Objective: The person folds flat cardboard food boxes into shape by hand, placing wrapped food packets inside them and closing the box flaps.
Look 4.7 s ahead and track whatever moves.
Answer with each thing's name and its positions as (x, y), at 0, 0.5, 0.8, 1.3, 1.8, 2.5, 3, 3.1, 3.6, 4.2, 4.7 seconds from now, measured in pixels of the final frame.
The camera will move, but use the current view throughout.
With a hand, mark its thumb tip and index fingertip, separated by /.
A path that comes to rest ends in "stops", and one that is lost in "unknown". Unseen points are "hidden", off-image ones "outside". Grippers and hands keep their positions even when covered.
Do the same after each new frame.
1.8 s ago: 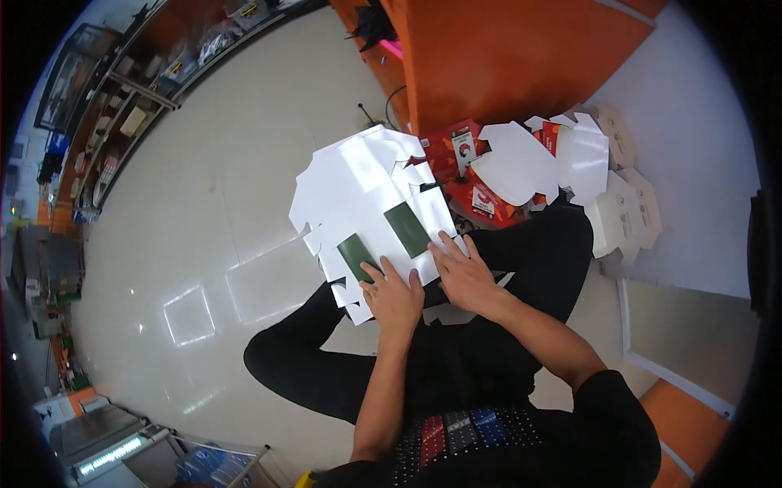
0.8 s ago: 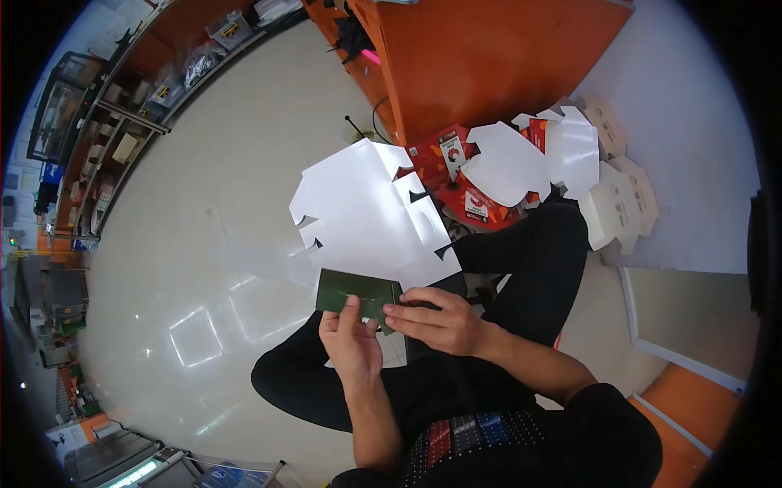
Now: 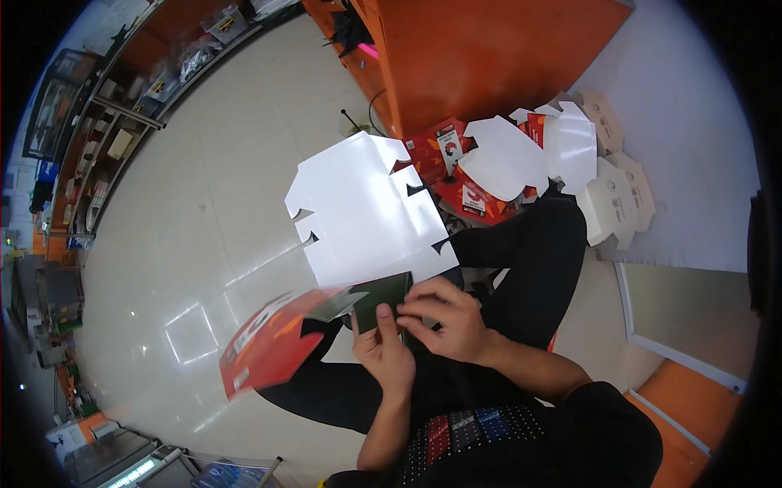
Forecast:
red and white cardboard food box with green sides: (330, 320) (346, 316) (369, 319) (366, 327) (360, 330) (394, 259) (424, 261) (430, 254) (435, 266) (468, 263) (452, 261)
left hand: (382, 308)/(391, 299) (401, 301)/(401, 288) (409, 301)/(413, 293) (398, 305)/(397, 293) (407, 307)/(405, 297) (377, 310)/(331, 300) (364, 312)/(356, 275) (373, 315)/(369, 276) (385, 318)/(383, 284) (408, 313)/(402, 279) (415, 291)/(400, 268)
right hand: (408, 327)/(403, 304) (403, 316)/(392, 308) (418, 308)/(411, 300) (421, 309)/(411, 306) (420, 319)/(412, 309) (460, 247)/(462, 239) (424, 301)/(420, 290) (409, 281)/(400, 269) (402, 277)/(393, 271) (424, 284)/(414, 279) (432, 278)/(440, 249)

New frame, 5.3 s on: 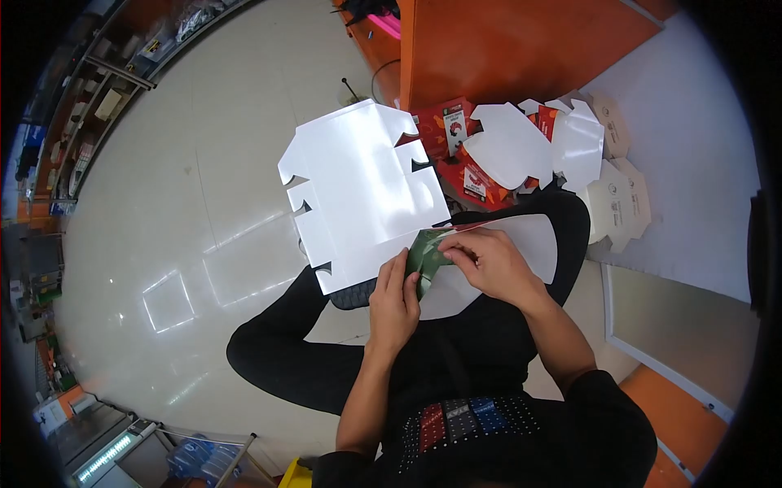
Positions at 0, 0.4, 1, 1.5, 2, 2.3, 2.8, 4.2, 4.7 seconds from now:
red and white cardboard food box with green sides: (462, 266) (463, 258) (456, 255) (370, 220) (372, 218) (391, 230) (380, 203) (374, 204) (365, 206)
left hand: (413, 274)/(405, 249) (411, 278)/(404, 250) (396, 274)/(389, 247) (334, 251)/(322, 242) (330, 244)/(320, 229) (380, 290)/(347, 234) (376, 279)/(336, 222) (369, 266)/(334, 231) (381, 282)/(327, 228)
right hand: (448, 257)/(443, 248) (436, 268)/(435, 260) (430, 281)/(424, 266) (424, 213)/(429, 186) (404, 217)/(417, 172) (450, 270)/(428, 195) (435, 258)/(428, 170) (415, 231)/(404, 188) (438, 252)/(416, 192)

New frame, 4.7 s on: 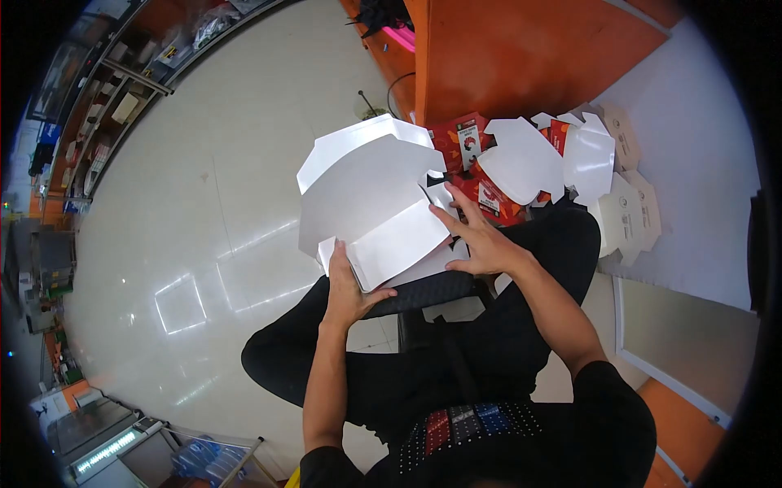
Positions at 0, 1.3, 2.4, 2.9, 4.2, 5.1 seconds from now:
red and white cardboard food box with green sides: (381, 220) (396, 226) (377, 234) (392, 228) stops
left hand: (395, 294)/(344, 241) (286, 321)/(285, 297) (331, 263)/(330, 259) (295, 94)/(289, 86) outside unknown
right hand: (451, 266)/(430, 207) (444, 271)/(434, 238) (529, 111)/(535, 80) outside outside outside

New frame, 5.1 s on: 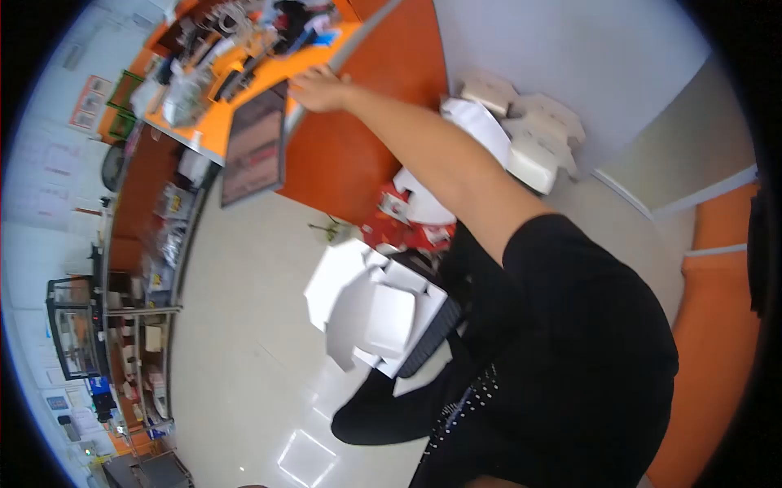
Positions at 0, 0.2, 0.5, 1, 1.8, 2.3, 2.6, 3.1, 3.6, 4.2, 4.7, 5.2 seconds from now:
red and white cardboard food box with green sides: (424, 210) (424, 210) (424, 210) (424, 210) (424, 210) (424, 210) (432, 197) (395, 228) (365, 326) (358, 330) (356, 329) (352, 323)
left hand: (276, 423)/(251, 397) (276, 448)/(254, 424) (281, 458)/(259, 435) (301, 476)/(283, 454) (308, 440)/(303, 432) (362, 357)/(365, 356) (361, 358)/(363, 356) (363, 354)/(362, 354) (365, 356)/(362, 353) (376, 329)/(368, 326) (372, 306)/(364, 303) (368, 308)/(365, 308)
right hand: (291, 102)/(291, 94) (325, 104)/(326, 90) (422, 225)/(418, 218) (413, 260)/(412, 257) (390, 292)/(394, 287) (398, 271)/(403, 272) (449, 229)/(452, 218) (434, 291)/(432, 280) (413, 315)/(408, 316) (408, 321)/(403, 320) (405, 315)/(394, 314) (387, 306)/(386, 295)

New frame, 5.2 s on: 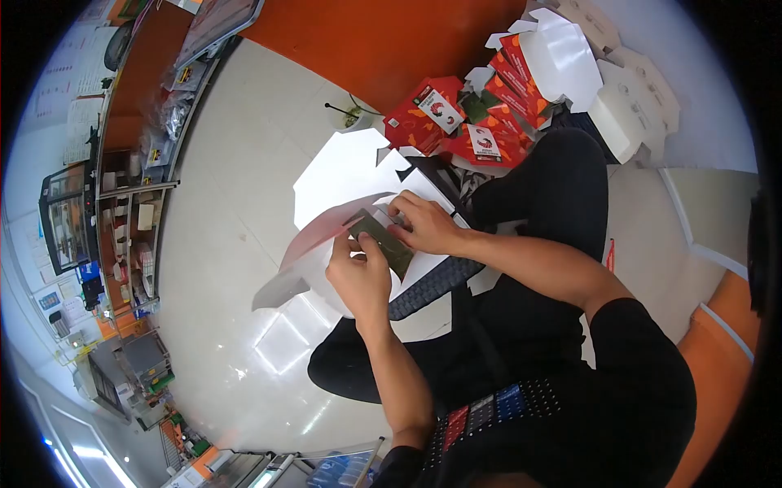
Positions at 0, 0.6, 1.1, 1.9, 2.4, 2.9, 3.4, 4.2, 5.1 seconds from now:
red and white cardboard food box with green sides: (336, 250) (336, 250) (334, 245) (335, 244) (348, 246) (346, 247) (349, 246) (346, 254) (346, 263)
left hand: (364, 235)/(360, 231) (375, 226)/(370, 225) (374, 224)/(369, 222) (377, 224)/(376, 224) (414, 265)/(373, 225) (405, 261)/(402, 243) (408, 259)/(408, 253) (333, 283)/(308, 287) (335, 301)/(320, 292)
right hand: (393, 231)/(395, 215) (398, 227)/(390, 216) (398, 227)/(387, 212) (398, 225)/(384, 206) (400, 228)/(391, 218) (414, 242)/(408, 238) (418, 245)/(417, 241) (385, 232)/(382, 214) (386, 235)/(372, 222)

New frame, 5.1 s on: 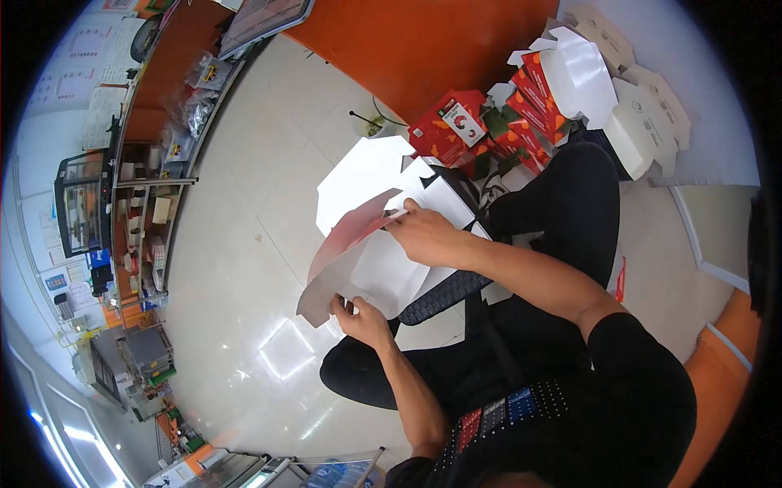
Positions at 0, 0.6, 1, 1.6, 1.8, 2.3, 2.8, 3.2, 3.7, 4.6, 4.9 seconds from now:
red and white cardboard food box with rooster logo: (451, 127) (451, 127) (451, 127) (451, 127) (451, 127) (451, 127) (451, 127) (446, 133) (465, 161) (367, 265) (357, 257)
left hand: (354, 300)/(339, 291) (353, 302)/(339, 294) (351, 302)/(338, 292) (344, 287)/(346, 292) (347, 288)/(351, 294) (348, 286)/(351, 293) (362, 297)/(358, 295) (362, 293)/(365, 299) (429, 305)/(372, 291) (343, 300)/(332, 302) (352, 302)/(337, 290)
right hand: (409, 238)/(396, 225) (406, 233)/(399, 225) (404, 232)/(400, 225) (401, 229)/(403, 221) (402, 224)/(405, 218) (399, 220)/(400, 212) (437, 128)/(444, 127) (449, 128)/(440, 114) (491, 148)/(492, 87) (421, 250)/(420, 225) (406, 246)/(405, 226)

